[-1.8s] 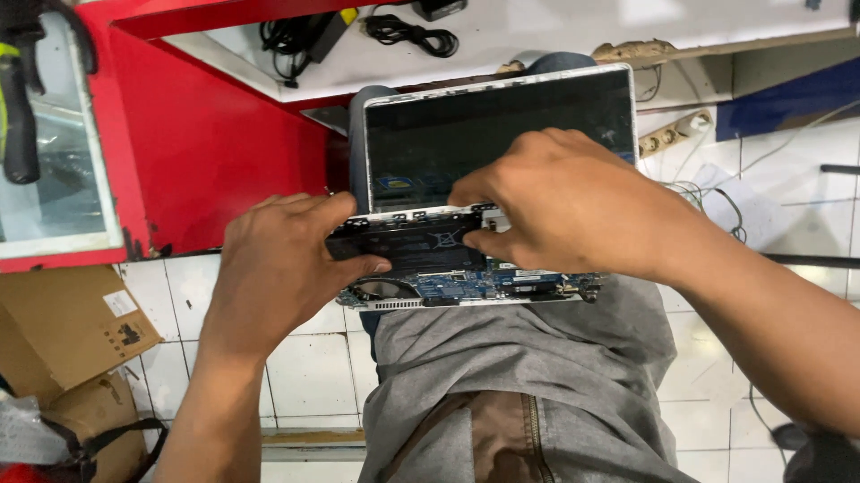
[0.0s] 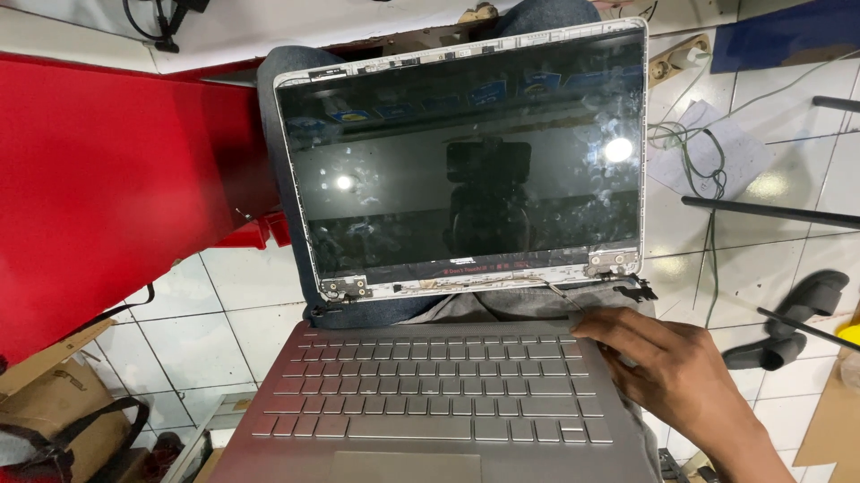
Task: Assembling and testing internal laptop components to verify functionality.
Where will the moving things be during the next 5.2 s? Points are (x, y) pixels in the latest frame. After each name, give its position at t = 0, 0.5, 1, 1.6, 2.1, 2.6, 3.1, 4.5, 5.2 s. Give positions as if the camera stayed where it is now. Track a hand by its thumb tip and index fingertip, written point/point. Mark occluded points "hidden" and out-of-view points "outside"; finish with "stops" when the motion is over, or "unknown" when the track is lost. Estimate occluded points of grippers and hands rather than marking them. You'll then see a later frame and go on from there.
silver laptop base with keyboard and motherboard: (437, 409) (436, 412) (425, 424) (427, 432) (458, 401) (414, 383) (413, 340) (434, 287) (425, 323)
black laptop battery: hidden hidden hidden hidden hidden (379, 375) (299, 326) (313, 304) (278, 373)
right hand: (614, 345)/(580, 333) (613, 356)/(575, 329) (417, 373)/(376, 353) (308, 351)/(322, 364) (264, 369)/(298, 357) (294, 453)/(355, 384) (318, 343)/(333, 286) (323, 321)/(325, 274) (351, 390)/(350, 368)

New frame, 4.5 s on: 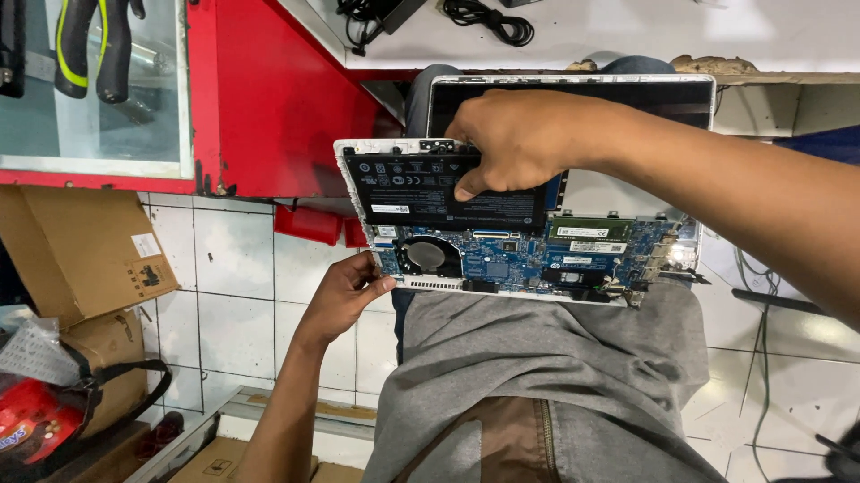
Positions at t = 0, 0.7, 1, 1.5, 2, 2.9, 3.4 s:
silver laptop base with keyboard and motherboard: (524, 225) (509, 255) (509, 355) (502, 370) (518, 348) (516, 249) (523, 325)
black laptop battery: (450, 190) (415, 229) hidden hidden hidden (433, 221) hidden
left hand: (394, 280)/(395, 272) (397, 282)/(394, 275) (382, 304)/(400, 282) (387, 305)/(397, 279) (390, 296)/(404, 279) (405, 276)/(400, 275) (390, 277)/(413, 278)
right hand: (458, 198)/(460, 176) (469, 248)/(461, 249) (433, 378)/(446, 369) (434, 407)/(435, 388) (442, 374)/(460, 349) (474, 232)/(495, 218) (465, 371)/(457, 317)

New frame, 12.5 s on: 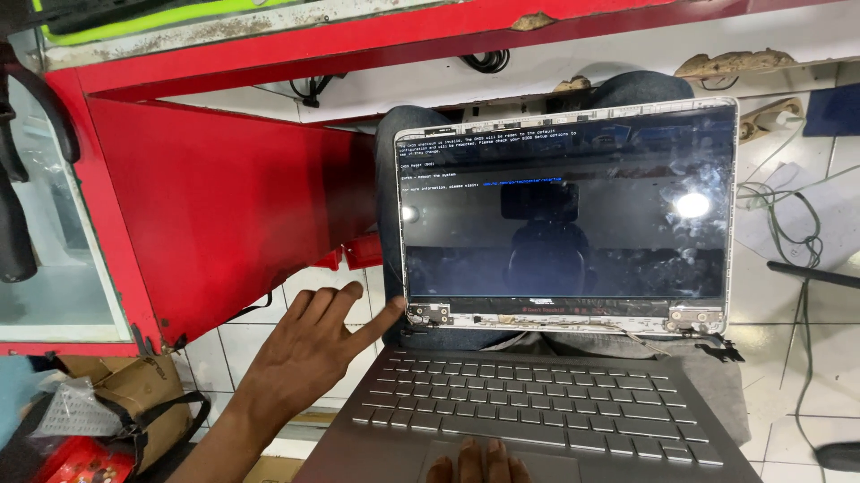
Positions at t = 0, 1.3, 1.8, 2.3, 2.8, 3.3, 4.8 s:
silver laptop base with keyboard and motherboard: (531, 429) (434, 346) (481, 372) (523, 401) (531, 384) (503, 324) (492, 361)
black laptop battery: hidden hidden hidden hidden hidden (395, 343) (426, 325)
left hand: (324, 322)/(393, 304) (384, 336)/(394, 328) (382, 374)/(396, 335) (376, 362)/(400, 341) (383, 382)/(388, 340) (386, 354)/(375, 350) (401, 350)/(329, 321)

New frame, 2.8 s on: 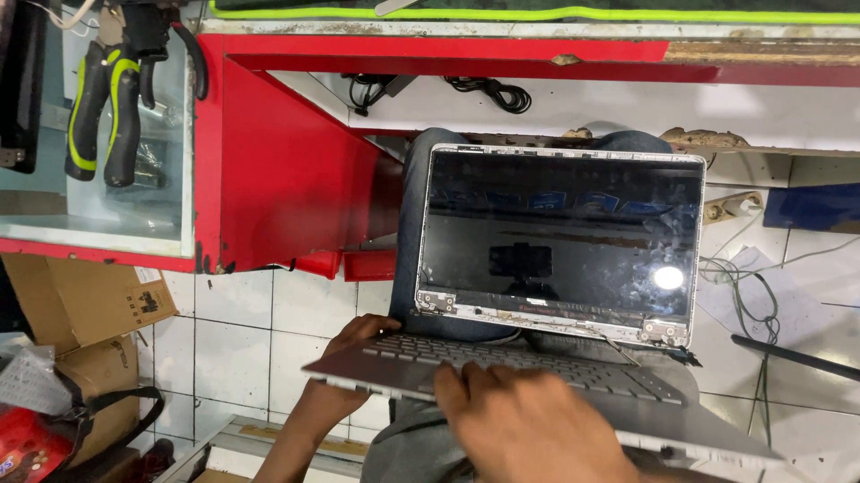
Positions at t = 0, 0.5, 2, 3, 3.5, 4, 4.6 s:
silver laptop base with keyboard and motherboard: (531, 378) (514, 318) (512, 330) (531, 366) (487, 346) (504, 370) (514, 303)
black laptop battery: hidden (425, 319) (455, 308) (384, 348) outside outside outside
left hand: (391, 366)/(402, 328) (397, 343)/(384, 340) (428, 320)/(385, 272) (273, 303)/(280, 303) outside outside (591, 392)/(602, 383)
right hand: (485, 451)/(449, 376) (464, 331)/(485, 293) (506, 312)/(545, 286) (507, 360)/(531, 345) (475, 364)/(509, 316) (502, 374)/(524, 372) (509, 268)/(540, 258)

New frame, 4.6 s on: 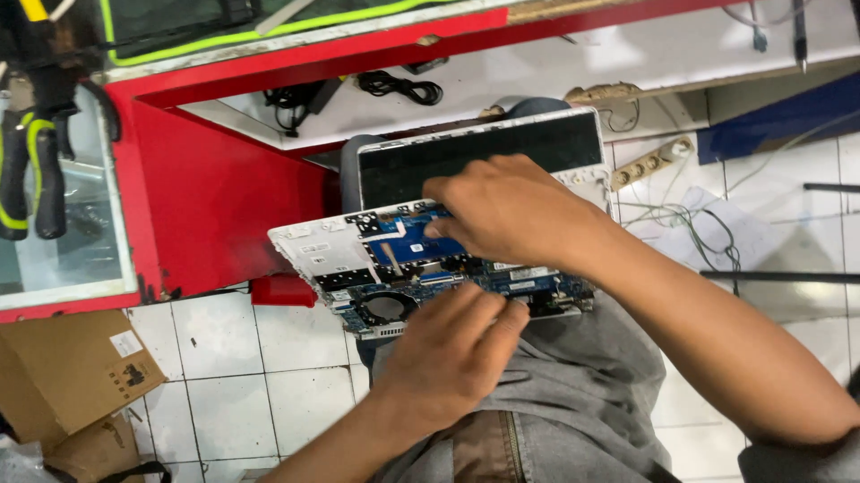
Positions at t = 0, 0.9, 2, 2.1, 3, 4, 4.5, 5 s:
silver laptop base with keyboard and motherboard: (443, 262) (442, 258) (441, 258) (439, 258) (446, 350) (508, 313) (455, 206) outside
left hand: (516, 316)/(520, 305) (587, 328)/(578, 314) (589, 323)/(577, 325) (591, 323)/(578, 325) (533, 451)/(505, 427) unknown
right hand: (431, 231)/(457, 216) (426, 222)/(444, 209) (431, 217)/(437, 195) (432, 218)/(436, 195) (513, 377)/(472, 344) (694, 307)/(552, 315) (658, 269)/(632, 244) outside

